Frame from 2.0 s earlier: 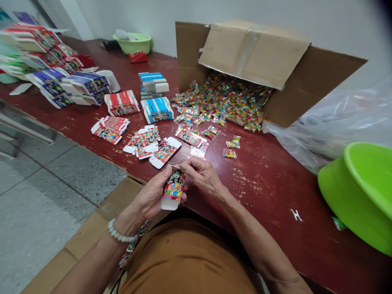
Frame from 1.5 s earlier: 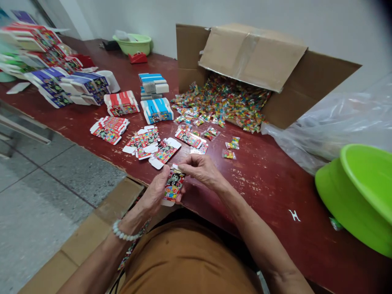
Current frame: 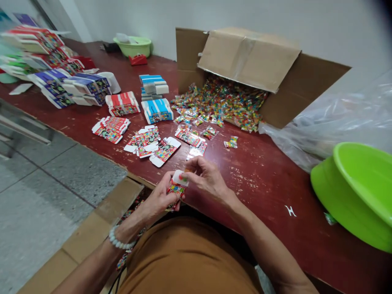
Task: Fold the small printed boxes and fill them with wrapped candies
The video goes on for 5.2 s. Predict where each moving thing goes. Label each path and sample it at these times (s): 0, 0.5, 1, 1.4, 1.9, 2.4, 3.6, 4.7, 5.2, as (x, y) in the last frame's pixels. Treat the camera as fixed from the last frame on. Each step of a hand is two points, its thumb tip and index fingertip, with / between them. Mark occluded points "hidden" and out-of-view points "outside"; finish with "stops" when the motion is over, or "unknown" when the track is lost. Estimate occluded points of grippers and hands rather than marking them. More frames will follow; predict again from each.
small red printed box: (176, 192) (176, 191) (177, 191) (172, 192) (168, 198) (131, 203) hidden hidden hidden
small red printed box: (189, 137) (189, 137) (189, 137) (189, 137) (189, 137) (185, 136) (178, 177) (184, 188) (170, 177)
left hand: (182, 195)/(183, 179) (180, 174)/(185, 170) (181, 177)/(184, 168) (167, 164)/(184, 166) (175, 177)/(179, 173) (137, 199)/(134, 190) (174, 163)/(194, 167) (200, 201)/(199, 193) (187, 183)/(184, 179)
right hand: (181, 176)/(184, 171) (179, 180)/(181, 167) (178, 178)/(178, 175) (174, 179)/(177, 181) (172, 187)/(173, 187) (190, 144)/(196, 136) (186, 165)/(182, 160) (192, 187)/(193, 190) (177, 171)/(182, 170)

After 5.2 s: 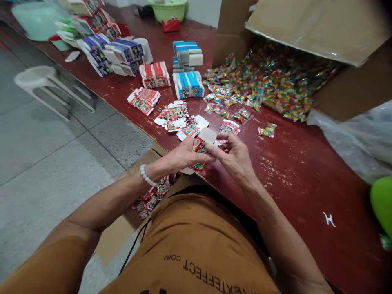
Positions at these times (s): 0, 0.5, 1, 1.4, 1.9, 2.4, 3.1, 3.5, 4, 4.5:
small red printed box: (200, 152) (201, 152) (202, 160) (200, 161) (206, 154) (217, 181) (181, 178) (205, 163) (204, 170) (206, 169)
wrapped colorful candy: (266, 132) (266, 132) (266, 132) (266, 132) (266, 132) (266, 132) (264, 136) (207, 150) hidden hidden
left hand: (217, 161)/(215, 156) (202, 152)/(186, 137) (202, 149)/(199, 150) (199, 142)/(208, 154) (199, 137)/(211, 146) (209, 163)/(214, 165) (176, 189)/(183, 181) (203, 174)/(207, 160) (203, 158)/(209, 159) (201, 148)/(209, 152)
right hand: (208, 147)/(212, 147) (204, 148)/(208, 136) (206, 147)/(208, 146) (206, 148)/(203, 152) (208, 143)/(209, 147) (241, 134)/(236, 132) (259, 138)/(258, 137) (209, 147)/(210, 149) (206, 161)/(198, 163) (207, 160)/(203, 162)

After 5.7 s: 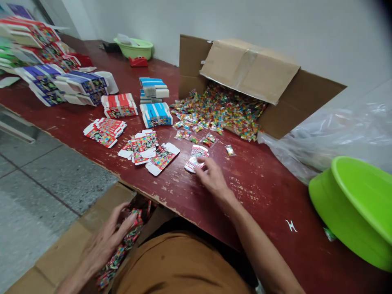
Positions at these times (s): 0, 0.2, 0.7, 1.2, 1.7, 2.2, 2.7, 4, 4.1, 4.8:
small red printed box: (197, 158) (196, 158) (196, 161) (188, 169) (191, 172) (191, 194) (188, 196) (190, 199) (190, 200) (189, 195)
right hand: (193, 170)/(193, 163) (199, 157)/(207, 152) (201, 160)/(205, 156) (193, 165)/(197, 158) (200, 168)/(202, 170) (204, 185)/(205, 186) (207, 213)/(196, 166) (196, 181)/(197, 174) (195, 181)/(195, 177) (191, 181)/(192, 179)

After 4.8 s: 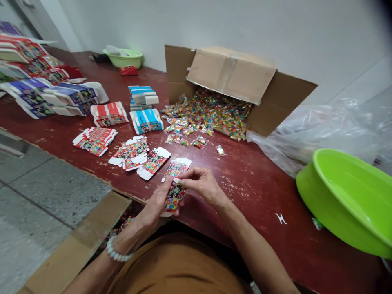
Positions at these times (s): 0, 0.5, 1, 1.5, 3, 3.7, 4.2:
small red printed box: (175, 196) (172, 202) (171, 232) (150, 212) (161, 212) hidden hidden
small red printed box: (178, 168) (178, 168) (178, 168) (178, 168) (178, 168) (174, 174) (173, 189)
wrapped colorful candy: (220, 150) (220, 150) (220, 149) (188, 184) hidden hidden hidden
left hand: (172, 176)/(183, 198) (174, 177)/(183, 196) (171, 223)/(175, 219) (161, 218)/(163, 209) (159, 182)/(176, 184) (160, 196)/(157, 182) (179, 185)/(181, 183)
right hand: (177, 183)/(180, 181) (178, 186)/(176, 188) (217, 149)/(218, 149) (191, 177)/(185, 176) (165, 194)/(168, 200) (176, 177)/(183, 166) (179, 174)/(183, 176)

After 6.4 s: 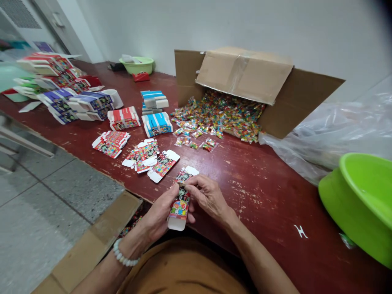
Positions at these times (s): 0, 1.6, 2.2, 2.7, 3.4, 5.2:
small red printed box: (179, 207) (178, 199) (173, 220) (154, 233) (179, 211) (155, 217)
small red printed box: (186, 175) (186, 175) (186, 175) (186, 175) (186, 175) (180, 182)
wrapped colorful candy: (206, 147) (206, 147) (204, 143) (209, 166) (182, 191) hidden
wrapped colorful candy: (211, 143) (211, 143) (214, 156) (217, 168) (212, 169) (212, 169)
left hand: (182, 183)/(191, 195) (181, 179)/(187, 203) (173, 206)/(179, 205) (159, 229)/(163, 219) (191, 210)/(191, 190) (158, 204)/(164, 194)
right hand: (187, 185)/(185, 190) (183, 185)/(181, 185) (199, 152)/(201, 140) (212, 167)/(210, 168) (191, 192)/(186, 186) (182, 192)/(181, 183)

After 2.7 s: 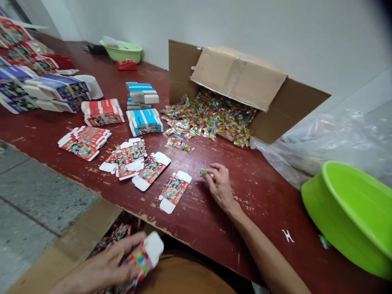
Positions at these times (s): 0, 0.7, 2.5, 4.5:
small red printed box: (141, 260) (173, 230) (142, 236) hidden
small red printed box: (174, 190) (174, 190) (173, 193) (168, 231)
wrapped colorful candy: (204, 172) (176, 209) hidden hidden
left hand: (146, 252)/(150, 236) (187, 228)/(185, 201) (146, 221)/(153, 206) (185, 238)/(185, 231)
right hand: (206, 174)/(204, 174) (186, 205)/(180, 198) (174, 204)/(174, 193) unknown

